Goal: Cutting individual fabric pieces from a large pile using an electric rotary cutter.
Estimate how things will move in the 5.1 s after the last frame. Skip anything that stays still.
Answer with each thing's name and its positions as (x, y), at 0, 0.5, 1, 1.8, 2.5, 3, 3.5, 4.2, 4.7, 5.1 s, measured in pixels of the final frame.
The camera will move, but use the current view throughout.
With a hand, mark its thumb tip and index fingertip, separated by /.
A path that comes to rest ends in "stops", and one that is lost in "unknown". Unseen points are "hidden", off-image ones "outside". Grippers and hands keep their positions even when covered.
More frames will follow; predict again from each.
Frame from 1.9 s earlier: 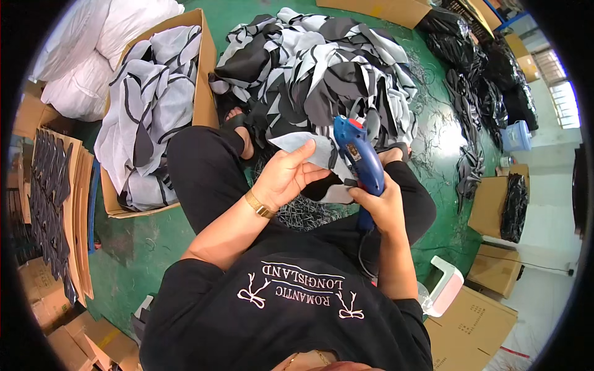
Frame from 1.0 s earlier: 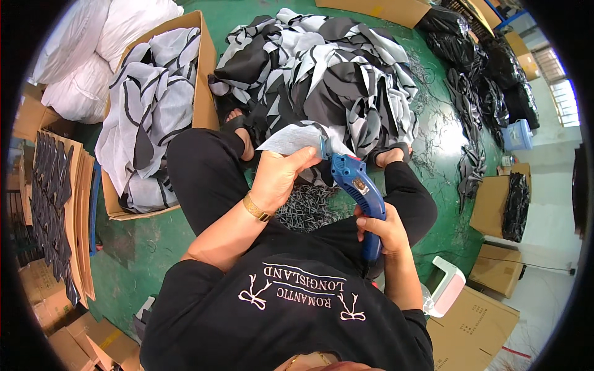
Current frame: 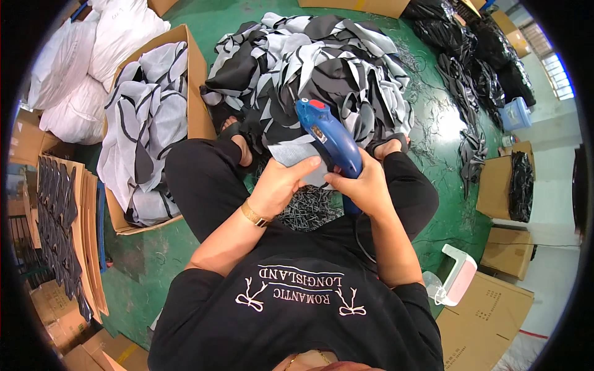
blue electric fabric cutter: (334, 141) (364, 188) (361, 190) (360, 190) (347, 135) (359, 163) (362, 200) (361, 169) (339, 148) (351, 188)
grey and black fabric piece: (302, 156) (292, 145) (294, 149) (289, 149) (312, 152) (308, 164) (304, 152) (313, 158) (307, 182) (295, 159)
left hand: (316, 163)/(320, 152) (301, 145)/(300, 133) (305, 152)/(305, 137) (300, 153)/(302, 138) (325, 180)/(328, 159) (307, 154)/(311, 143) (307, 159)/(312, 144) (314, 169)/(320, 154) (302, 154)/(312, 154) (292, 146)/(295, 141)
right hand: (326, 176)/(337, 161) (361, 219)/(362, 206) (360, 223)/(360, 207) (360, 223)/(359, 208) (335, 172)/(346, 157) (363, 194)/(358, 186) (367, 232)/(361, 226) (366, 202)/(357, 197) (336, 179)/(338, 165) (353, 218)/(353, 205)

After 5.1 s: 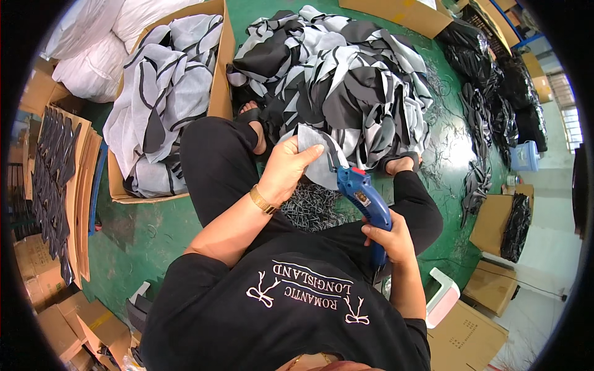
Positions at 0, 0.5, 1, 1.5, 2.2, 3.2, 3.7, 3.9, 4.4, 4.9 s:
blue electric fabric cutter: (368, 199) (368, 196) (371, 196) (373, 200) (380, 183) (366, 199) (398, 171) (416, 165) (428, 154) (441, 156)
grey and black fabric piece: (320, 160) (316, 146) (319, 154) (322, 174) (326, 177) (313, 185) (307, 175) (259, 96) (156, 111) (132, 124)
left hand: (321, 147)/(323, 142) (320, 149)/(322, 140) (325, 161)/(329, 153) (325, 178)/(331, 166) (315, 190)/(329, 175) (314, 175)/(325, 169) (300, 152)/(307, 145) (212, 97)/(209, 96) (141, 131)/(137, 129) (346, 120)/(355, 111)
right hand: (364, 229)/(366, 216) (365, 228)/(366, 216) (368, 227)/(367, 214) (371, 232)/(366, 216) (380, 216)/(373, 207) (367, 229)/(362, 216) (395, 199)/(386, 189) (411, 188)/(404, 179) (424, 175)/(417, 167) (436, 174)/(427, 167)

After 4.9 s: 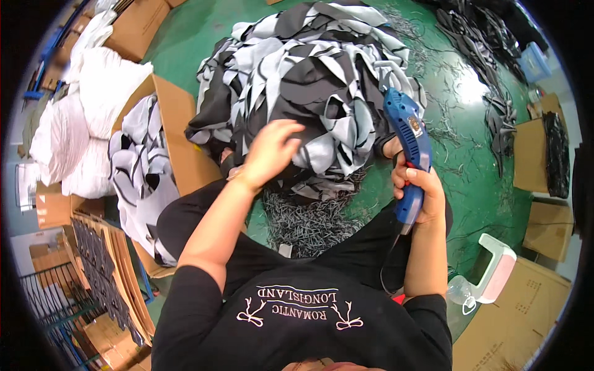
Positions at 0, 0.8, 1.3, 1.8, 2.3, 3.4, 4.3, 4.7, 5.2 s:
blue electric fabric cutter: (413, 139) (361, 156) (308, 203) (375, 169) (302, 196) (303, 199) (323, 235) (324, 234) (319, 225)
grey and black fabric piece: (317, 156) (289, 194) (307, 264) (316, 227) (280, 216) (266, 214) (229, 200) (230, 208) (248, 214)
left hand: (291, 143)/(296, 128) (266, 158)/(273, 161) (285, 253)/(312, 248) (276, 251)/(292, 243) (261, 226)/(283, 215) (275, 223)/(283, 205) (242, 211)/(237, 196) (243, 222)/(238, 208) (254, 234)/(249, 215)
right hand: (410, 171)/(400, 160) (357, 190)/(353, 172) (312, 241)/(316, 213) (365, 188)/(364, 183) (299, 238)/(309, 211) (306, 235)/(312, 213) (328, 270)/(329, 254) (329, 271)/(328, 251) (322, 265)/(324, 245)

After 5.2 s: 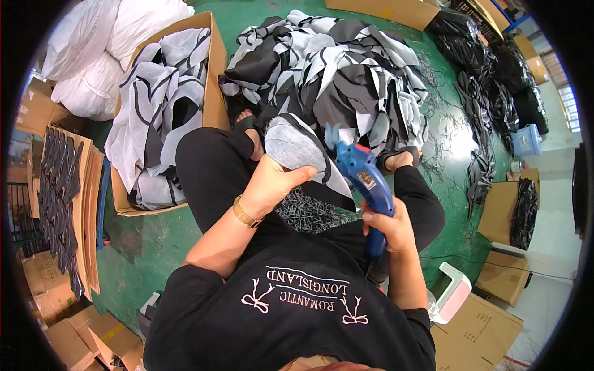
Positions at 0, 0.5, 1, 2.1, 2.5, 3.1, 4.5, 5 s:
blue electric fabric cutter: (368, 181) (348, 148) (378, 193) (383, 196) (372, 200) (372, 196) (366, 187) (356, 155)
grey and black fabric piece: (302, 156) (321, 178) (312, 167) (314, 156) (317, 161) (313, 155) (319, 178) (328, 195)
left hand: (314, 171)/(313, 153) (326, 166)/(330, 159) (315, 146)/(322, 137) (311, 136)/(320, 136) (318, 145)/(324, 141) (320, 150)/(322, 147) (315, 195)/(315, 185) (337, 197)/(330, 193)
right hand: (365, 216)/(364, 202) (338, 188)/(348, 171) (379, 222)/(372, 214) (377, 229)/(377, 214) (368, 228)/(372, 215) (369, 227)/(373, 216) (367, 222)/(365, 207) (347, 194)/(356, 176)

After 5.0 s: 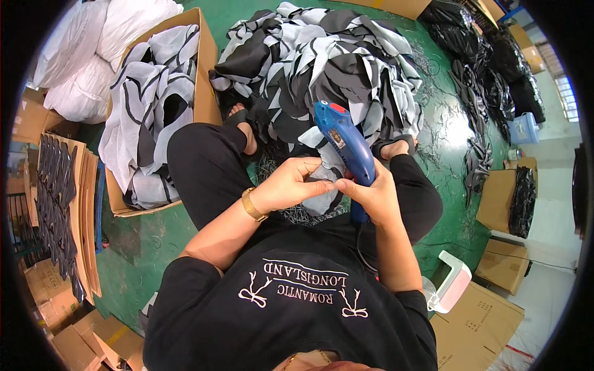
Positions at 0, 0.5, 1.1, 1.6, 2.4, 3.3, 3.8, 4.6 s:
blue electric fabric cutter: (348, 145) (367, 182) (366, 198) (363, 169) (374, 158) (382, 157) (334, 152) (365, 200)
grey and black fabric piece: (321, 185) (304, 172) (304, 174) (308, 177) (310, 152) (318, 160) (314, 178) (313, 155)
left hand: (331, 187)/(323, 184) (314, 166)/(320, 155) (305, 181)/(310, 169) (307, 185)/(310, 182) (304, 139)/(312, 133) (328, 171)/(332, 159) (322, 162)/(328, 155) (314, 161)/(321, 147)
right hand: (340, 184)/(349, 166) (364, 213)/(366, 199) (369, 230)/(368, 215) (358, 204)/(358, 189) (365, 193)/(367, 177) (367, 194)/(374, 178) (335, 190)/(342, 172) (370, 232)/(363, 225)

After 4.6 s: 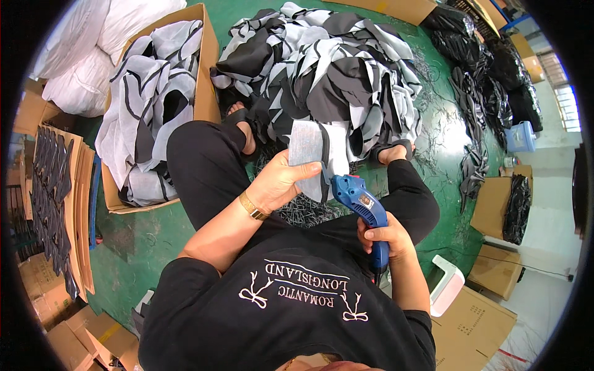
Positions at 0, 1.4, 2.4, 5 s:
blue electric fabric cutter: (365, 204) (363, 210) (371, 162) (405, 164)
grey and black fabric piece: (316, 158) (318, 163) (318, 186) hidden
right hand: (369, 236)/(362, 229) (367, 242)/(360, 236) (363, 193)/(363, 180) (400, 190)/(394, 180)

